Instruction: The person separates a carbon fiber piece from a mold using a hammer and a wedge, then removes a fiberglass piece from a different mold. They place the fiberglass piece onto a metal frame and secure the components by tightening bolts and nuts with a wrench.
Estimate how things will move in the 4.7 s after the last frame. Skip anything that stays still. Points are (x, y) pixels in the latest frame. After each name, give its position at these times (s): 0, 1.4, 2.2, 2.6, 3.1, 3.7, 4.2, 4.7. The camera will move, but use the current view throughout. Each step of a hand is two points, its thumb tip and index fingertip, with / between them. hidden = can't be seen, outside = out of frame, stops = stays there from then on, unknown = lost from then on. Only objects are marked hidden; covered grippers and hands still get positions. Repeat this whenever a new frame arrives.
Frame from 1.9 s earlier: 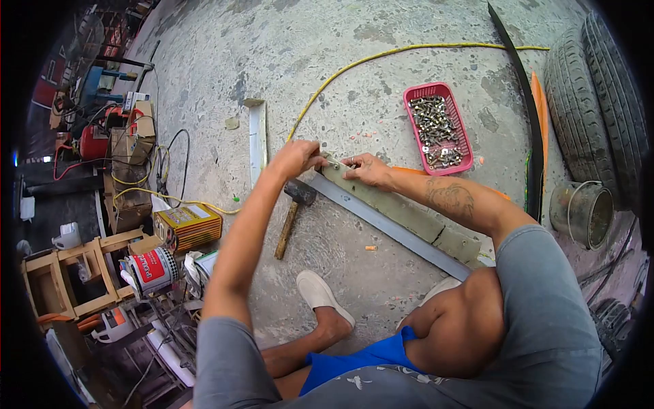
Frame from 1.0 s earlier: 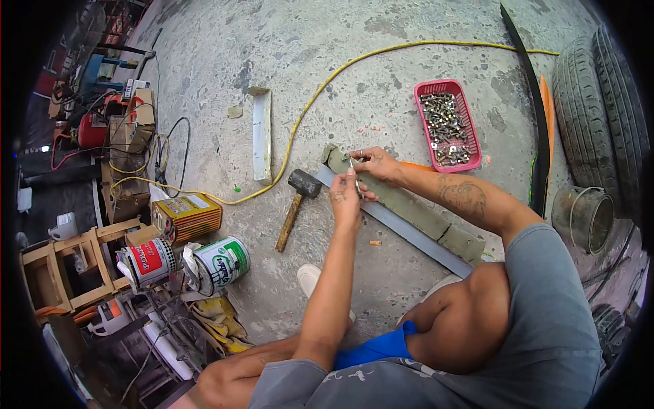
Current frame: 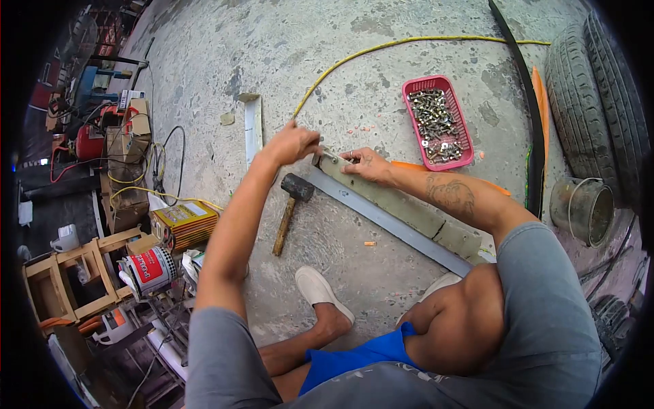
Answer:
small silver wrench: (327, 152) (347, 178) (319, 169) (305, 165) (343, 184) (323, 151) (298, 159) (325, 233)
larger silver wrench: hidden hidden hidden (351, 160) (351, 161) (350, 161) (350, 158) (355, 128)
left hand: (322, 149)/(312, 142) (344, 172)/(352, 175) (350, 135)/(343, 136) (299, 168)/(302, 172) (341, 175)/(348, 182) (318, 147)/(308, 143) (294, 156)/(287, 161) (320, 232)/(317, 234)
right hand: (341, 170)/(336, 159) (343, 169)/(337, 161) (342, 165)/(336, 152) (341, 169)/(335, 160) (341, 169)/(336, 160) (341, 170)/(335, 161) (341, 170)/(337, 163) (344, 126)/(350, 128)

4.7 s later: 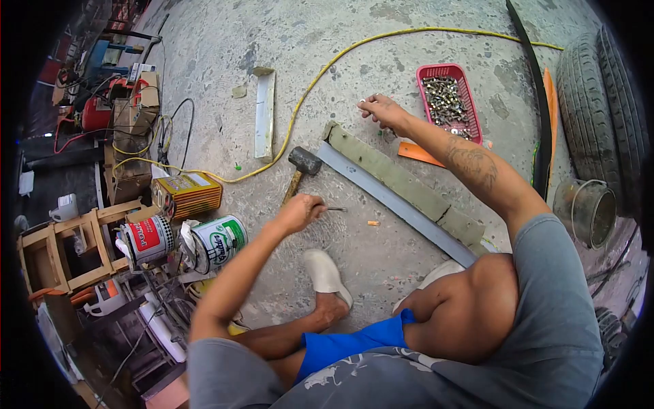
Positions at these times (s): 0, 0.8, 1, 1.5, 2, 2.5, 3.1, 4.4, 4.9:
long fiberglass mold with grey edge: (404, 191) (431, 216) (431, 212) (422, 208) (433, 215) (431, 218) (420, 207) stops
larger silver wrench: (368, 105) (513, 223) (499, 255) (478, 249) (542, 289) (526, 300) (533, 278) (482, 198) (482, 198)
left hand: (324, 206)/(321, 208) (376, 182)/(396, 157) (380, 184)/(403, 160) (364, 172)/(387, 150) (370, 168)/(383, 160) (396, 168)/(403, 162) (412, 124)/(414, 121) (458, 123)/(469, 124) (448, 100)/(458, 102)
right hand: (357, 102)/(363, 106) (503, 245)/(511, 226) (487, 273)/(499, 249) (476, 259)/(483, 247) (534, 294)/(541, 288) (517, 298)/(518, 295) (533, 281)/(531, 279) (454, 205)/(459, 199) (450, 206)/(453, 203)

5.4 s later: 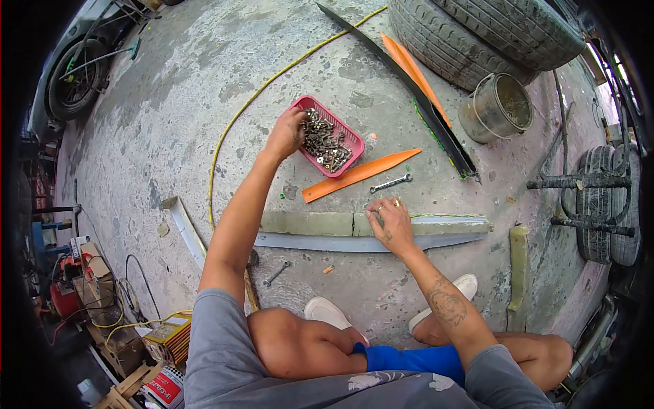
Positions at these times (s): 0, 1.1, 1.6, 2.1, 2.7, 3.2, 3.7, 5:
small metal bolt: hidden hidden hidden hidden (377, 172) (399, 180) (394, 199) (394, 182)
left hand: (302, 125)/(309, 119) (319, 129)/(325, 123) (322, 134)/(321, 129) (321, 141)/(325, 136) (374, 178)/(374, 169) (325, 161)/(328, 159) (326, 157)/(327, 154) (334, 155)/(333, 151)
right hand: (370, 212)/(372, 210) (370, 211)/(373, 210) (371, 211)/(374, 211) (370, 211)/(373, 211) (385, 170)/(379, 170) (404, 176)/(400, 174) (394, 197)/(394, 195) (393, 185)/(394, 183)

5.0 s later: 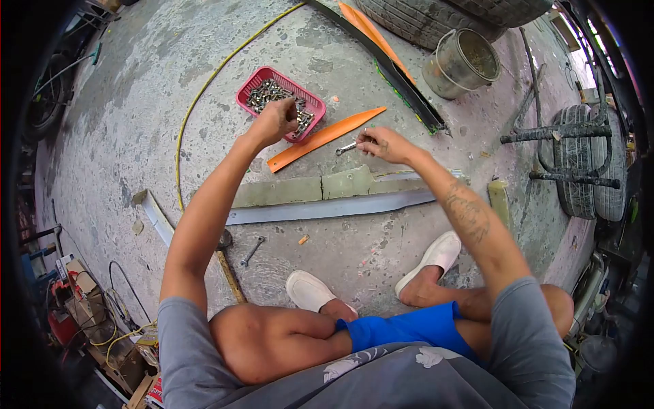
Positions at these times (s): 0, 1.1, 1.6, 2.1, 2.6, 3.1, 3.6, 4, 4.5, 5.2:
small metal bolt: (360, 140) hidden (346, 170) (352, 171) hidden hidden hidden hidden hidden hidden
left hand: (294, 119)/(294, 115) (349, 201)/(349, 199) (356, 201)/(355, 202) (352, 175)/(348, 172) (351, 175)/(345, 175) (353, 173)/(356, 157) (360, 171)/(356, 161) (361, 169)/(356, 160) (349, 177)/(347, 167) (354, 173)/(352, 162)
right hand: (358, 143)/(360, 142) (348, 166)/(344, 168) (348, 170)/(344, 176) (356, 174)/(347, 176) (355, 169)/(349, 170) (356, 167)/(353, 169) (359, 169)/(347, 173) stops

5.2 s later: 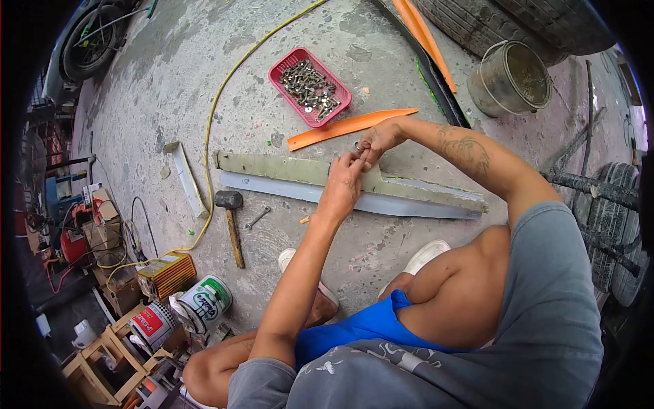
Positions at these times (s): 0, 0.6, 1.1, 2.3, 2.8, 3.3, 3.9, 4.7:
small silver wrench: (259, 217) (259, 217) (264, 217) (365, 196) (357, 165) (348, 185) (348, 168) (371, 130)
larger silver wrench: hidden hidden (383, 140) (361, 149) (361, 148) (361, 148) (361, 148) (374, 141)
left hand: (360, 171)/(361, 160) (331, 166)/(329, 155) (262, 221)/(257, 217) (366, 188)/(369, 193) (361, 152)/(358, 144) (348, 186)/(346, 190) (338, 162)/(332, 163) (234, 156)/(227, 152)
right hand: (369, 168)/(360, 169) (369, 169)/(357, 166) (365, 145)/(357, 145) (371, 178)/(361, 173) (369, 178)/(366, 171) (370, 178)/(362, 174) (371, 181)/(362, 174) (390, 138)/(387, 131)

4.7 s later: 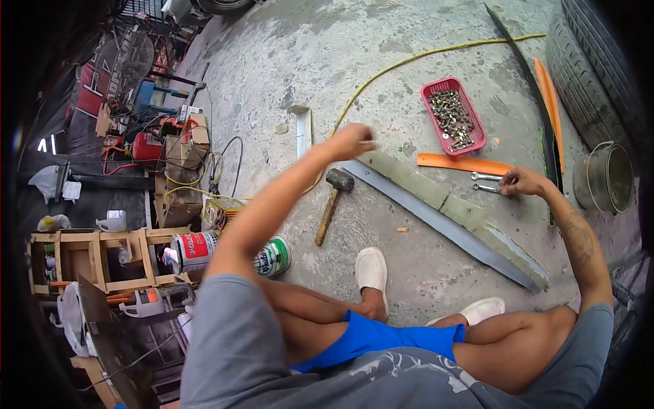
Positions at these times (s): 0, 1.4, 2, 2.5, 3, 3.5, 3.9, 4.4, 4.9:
long fiberglass mold with grey edge: (441, 212) (441, 212) (441, 212) (441, 212) (441, 212) (456, 227) (440, 198) (445, 197) (435, 181)
short fiberglass mold piece: (304, 133) (519, 267) (534, 254) (519, 250) (508, 244) (504, 251) (520, 243) (515, 239) (512, 239)
left hand: (377, 145)/(370, 139) (504, 250)/(490, 262) (509, 244)/(513, 216) (481, 235)/(491, 218) (478, 235)/(491, 220) (471, 238)/(470, 215) (475, 235)/(475, 218) (486, 220)/(478, 213) (470, 208)/(466, 197)
right hand: (504, 191)/(503, 184) (584, 269)/(568, 254) (578, 252)/(564, 263) (555, 260)/(543, 279) (512, 263)/(525, 237) (499, 270)/(512, 236) (513, 258)/(531, 223) (508, 253)/(524, 215) (503, 251)/(516, 216)

